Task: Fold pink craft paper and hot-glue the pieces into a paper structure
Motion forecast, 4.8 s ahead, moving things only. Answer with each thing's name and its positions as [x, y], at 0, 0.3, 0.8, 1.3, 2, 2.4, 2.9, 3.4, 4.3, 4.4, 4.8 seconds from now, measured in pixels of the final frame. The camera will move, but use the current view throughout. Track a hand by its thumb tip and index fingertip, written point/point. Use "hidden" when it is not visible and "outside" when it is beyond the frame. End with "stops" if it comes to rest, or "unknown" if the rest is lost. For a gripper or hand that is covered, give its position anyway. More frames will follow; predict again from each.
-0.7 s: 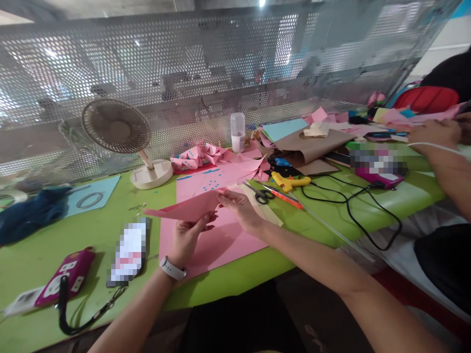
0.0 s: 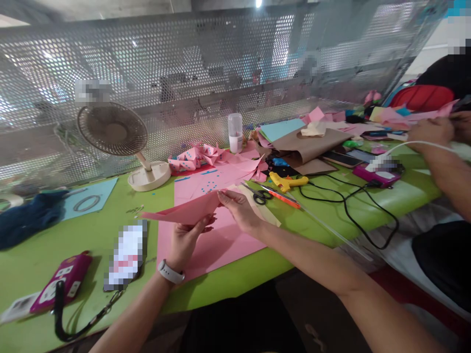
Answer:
folded pink paper piece: [190, 210] [191, 209] [191, 208] [194, 206] [195, 209] [198, 207] [198, 207] [198, 206] [197, 203] stops
left hand: [209, 217]/[209, 214] [209, 217]/[210, 214] [207, 216]/[210, 215] [208, 219]/[212, 217] [211, 221]/[215, 224] [209, 219]/[211, 225] [212, 221]/[214, 224] [211, 220]/[215, 226] [210, 218]/[212, 223] stops
right hand: [219, 193]/[214, 199] [221, 193]/[213, 192] [210, 204]/[215, 211] [211, 205]/[218, 212] [213, 204]/[219, 212] [214, 202]/[219, 208] [215, 201]/[220, 209] [214, 202]/[221, 211] [208, 213]/[215, 218] [212, 206]/[218, 213] [228, 184]/[228, 189]

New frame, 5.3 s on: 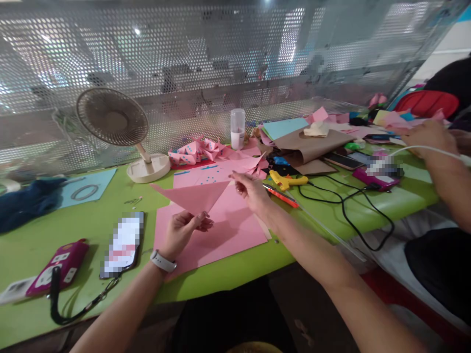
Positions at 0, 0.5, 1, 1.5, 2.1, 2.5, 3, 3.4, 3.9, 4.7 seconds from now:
folded pink paper piece: [196, 197] [198, 199] [195, 199] [192, 198] [196, 200] [196, 205] [206, 210] [207, 208] [210, 218] [201, 202]
black-handled scissors: [256, 193] [256, 193] [256, 193] [256, 193] [256, 193] [256, 193] [256, 193] [256, 193] [256, 192] [264, 189]
left hand: [206, 212]/[208, 220] [203, 214]/[205, 221] [203, 214]/[205, 219] [182, 200]/[200, 211] [192, 214]/[196, 218] [191, 217]/[195, 220] [193, 218]/[195, 210] [192, 214]/[194, 203] [193, 221]/[198, 215] [180, 209]/[188, 200]
right hand: [232, 174]/[232, 179] [211, 200]/[217, 212] [210, 202]/[218, 213] [210, 206]/[217, 212] [213, 210]/[218, 215] [230, 190]/[227, 199] [214, 201]/[233, 206] [222, 187]/[227, 196] [269, 193]/[268, 193] [262, 193]/[266, 191]

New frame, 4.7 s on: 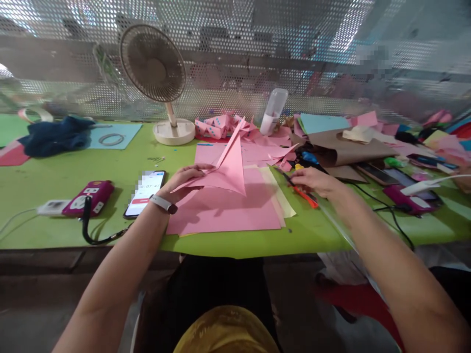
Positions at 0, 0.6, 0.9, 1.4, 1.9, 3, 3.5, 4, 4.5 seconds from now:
folded pink paper piece: [226, 174] [227, 176] [230, 174] [226, 169] [200, 155] stops
black-handled scissors: [288, 178] [253, 163] [256, 163] [247, 166] [231, 185] [229, 191] stops
left hand: [205, 175]/[213, 169] [206, 176]/[212, 170] [204, 169]/[212, 169] [226, 180]/[226, 188] [201, 163]/[202, 173] stops
right hand: [286, 182]/[289, 181] [240, 174]/[256, 165] [247, 172]/[263, 162] [242, 178]/[254, 167] [230, 200]/[235, 196] [229, 201]/[236, 203] stops

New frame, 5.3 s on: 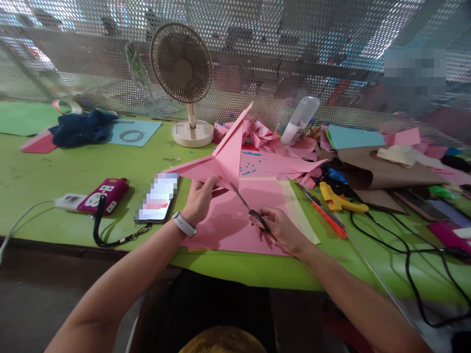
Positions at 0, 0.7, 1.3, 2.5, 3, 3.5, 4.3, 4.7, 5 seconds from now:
folded pink paper piece: [222, 167] [222, 166] [222, 167] [227, 168] [229, 170] [230, 171] [235, 174] stops
left hand: [221, 176]/[223, 184] [219, 176]/[218, 184] [219, 176]/[219, 184] [222, 177]/[220, 185] [225, 179]/[226, 184] [226, 179]/[224, 187] [230, 184]/[231, 191] stops

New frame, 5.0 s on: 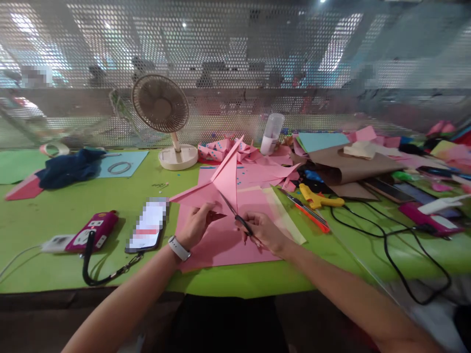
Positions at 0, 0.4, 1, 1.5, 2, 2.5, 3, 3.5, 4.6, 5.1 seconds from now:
folded pink paper piece: [219, 191] [221, 192] [221, 195] [222, 195] [224, 197] [226, 199] [227, 199] [228, 199] [223, 198] [235, 205]
black-handled scissors: [236, 216] [242, 216] [241, 217] [240, 217] [239, 216] [240, 217] [239, 215] [240, 215] [281, 204] [281, 205]
left hand: [217, 202]/[220, 207] [212, 193]/[212, 199] [222, 211]/[217, 202] [214, 200]/[214, 205] [216, 201]/[217, 206] [218, 202]/[219, 207] [220, 203]/[221, 208] [220, 203]/[222, 208] [212, 201]/[212, 203] [220, 205]/[221, 209]
right hand: [235, 222]/[240, 228] [238, 218]/[242, 226] [238, 220]/[244, 228] [236, 222]/[244, 228] [237, 224]/[243, 227] [236, 223]/[244, 227] [237, 222]/[243, 226] [238, 220]/[246, 227] [282, 208]/[290, 212] [258, 210]/[245, 205]

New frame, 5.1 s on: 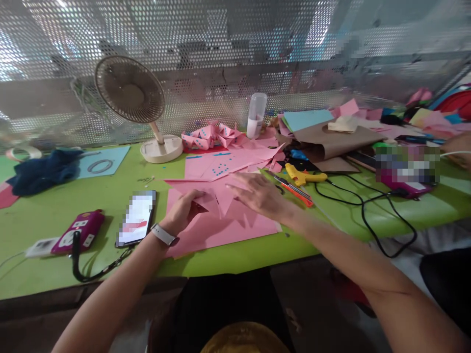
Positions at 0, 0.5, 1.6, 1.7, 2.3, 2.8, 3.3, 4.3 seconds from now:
folded pink paper piece: [219, 190] [224, 207] [219, 208] stops
left hand: [204, 192]/[205, 196] [218, 205]/[215, 214] [212, 196]/[214, 198] [212, 197]/[214, 199] [209, 206]/[218, 199] [211, 210]/[218, 200] [211, 211]/[218, 199] [220, 223]/[222, 204]
right hand: [242, 193]/[229, 189] [237, 208]/[233, 209] [226, 204]/[224, 201] [226, 204]/[223, 202] [226, 200]/[223, 197] stops

